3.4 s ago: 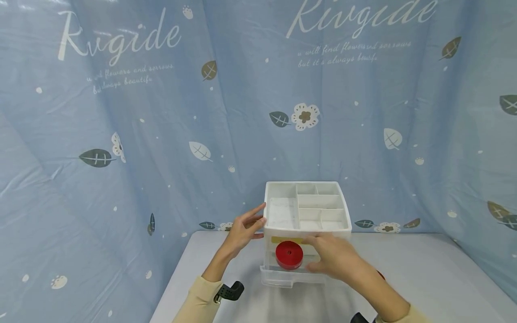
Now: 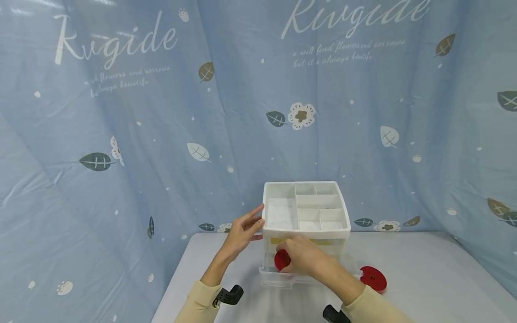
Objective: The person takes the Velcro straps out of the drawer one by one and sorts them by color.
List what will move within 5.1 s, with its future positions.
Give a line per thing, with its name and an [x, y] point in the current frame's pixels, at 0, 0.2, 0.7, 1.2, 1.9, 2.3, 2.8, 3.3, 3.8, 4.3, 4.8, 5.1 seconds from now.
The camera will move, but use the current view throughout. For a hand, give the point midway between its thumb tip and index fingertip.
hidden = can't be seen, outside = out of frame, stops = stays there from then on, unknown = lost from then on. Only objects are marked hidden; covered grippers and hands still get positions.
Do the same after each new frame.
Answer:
red Velcro strap roll: [287, 260] [287, 260] [288, 259] [291, 257] [299, 254] [308, 252] [322, 249] [337, 244] [351, 243] [368, 243] [378, 246] [384, 249]
right hand: [278, 268] [278, 268] [279, 266] [281, 264] [289, 261] [298, 258] [313, 255] [328, 250] [343, 248] [359, 247] [371, 248] [376, 251]

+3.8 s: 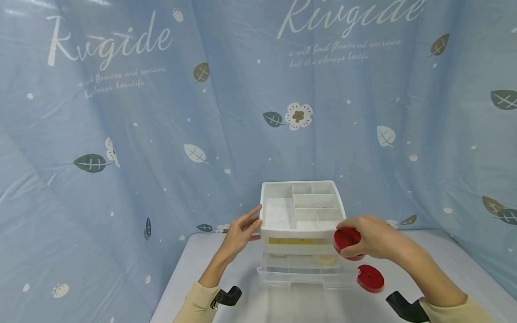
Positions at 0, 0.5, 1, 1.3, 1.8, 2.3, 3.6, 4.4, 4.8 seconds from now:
red Velcro strap roll: [349, 243] [366, 243] [376, 246] [382, 249] [388, 255] [392, 260] [397, 274] [398, 278] [397, 279]
right hand: [341, 248] [357, 247] [369, 248] [373, 251] [380, 256] [385, 262] [389, 277] [391, 281] [390, 282]

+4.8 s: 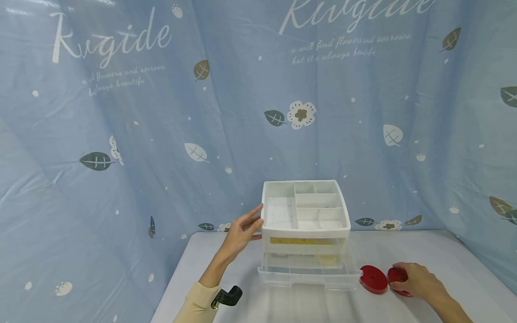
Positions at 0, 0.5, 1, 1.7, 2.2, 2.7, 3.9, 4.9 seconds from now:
right hand: [395, 285] [394, 284] [394, 285] [394, 279] [387, 270] [380, 265] [364, 260] [342, 276]

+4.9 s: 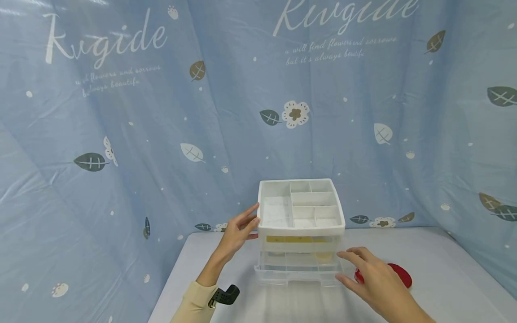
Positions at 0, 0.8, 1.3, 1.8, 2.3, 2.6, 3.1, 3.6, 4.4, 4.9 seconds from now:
clear plastic drawer: [305, 265] [305, 261] [305, 259] [303, 256] [302, 252] [302, 250] [301, 246] stops
right hand: [337, 270] [340, 263] [342, 258] [339, 255] [334, 249] [333, 248] [338, 245] [337, 232] [336, 228] [337, 233]

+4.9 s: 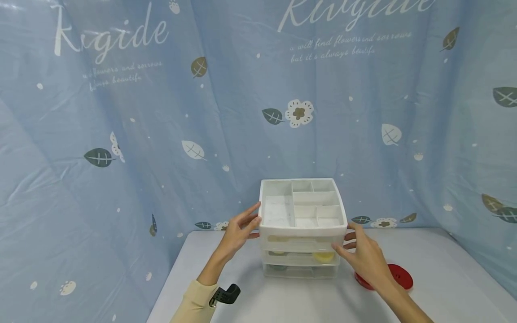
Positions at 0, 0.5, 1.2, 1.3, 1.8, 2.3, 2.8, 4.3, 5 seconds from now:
clear plastic drawer: [301, 258] [301, 258] [301, 258] [301, 258] [301, 258] [300, 258] [300, 258] [300, 262] [300, 269]
right hand: [339, 237] [341, 249] [317, 265] [314, 265] [309, 260] [304, 256] [302, 256] [305, 268] [304, 282]

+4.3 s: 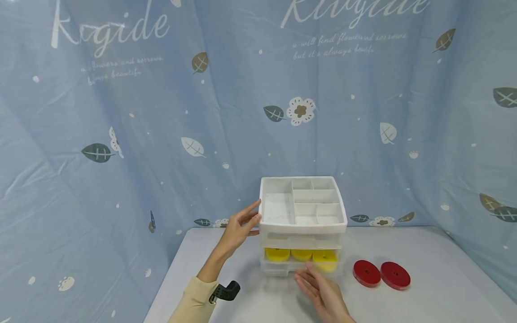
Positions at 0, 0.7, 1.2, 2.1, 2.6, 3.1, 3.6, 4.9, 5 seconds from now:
clear plastic drawer: [301, 261] [302, 268] [303, 274] [303, 278] stops
right hand: [307, 267] [306, 281] [304, 292] [306, 300] [302, 308] [301, 319] [308, 316] [320, 283] [320, 282]

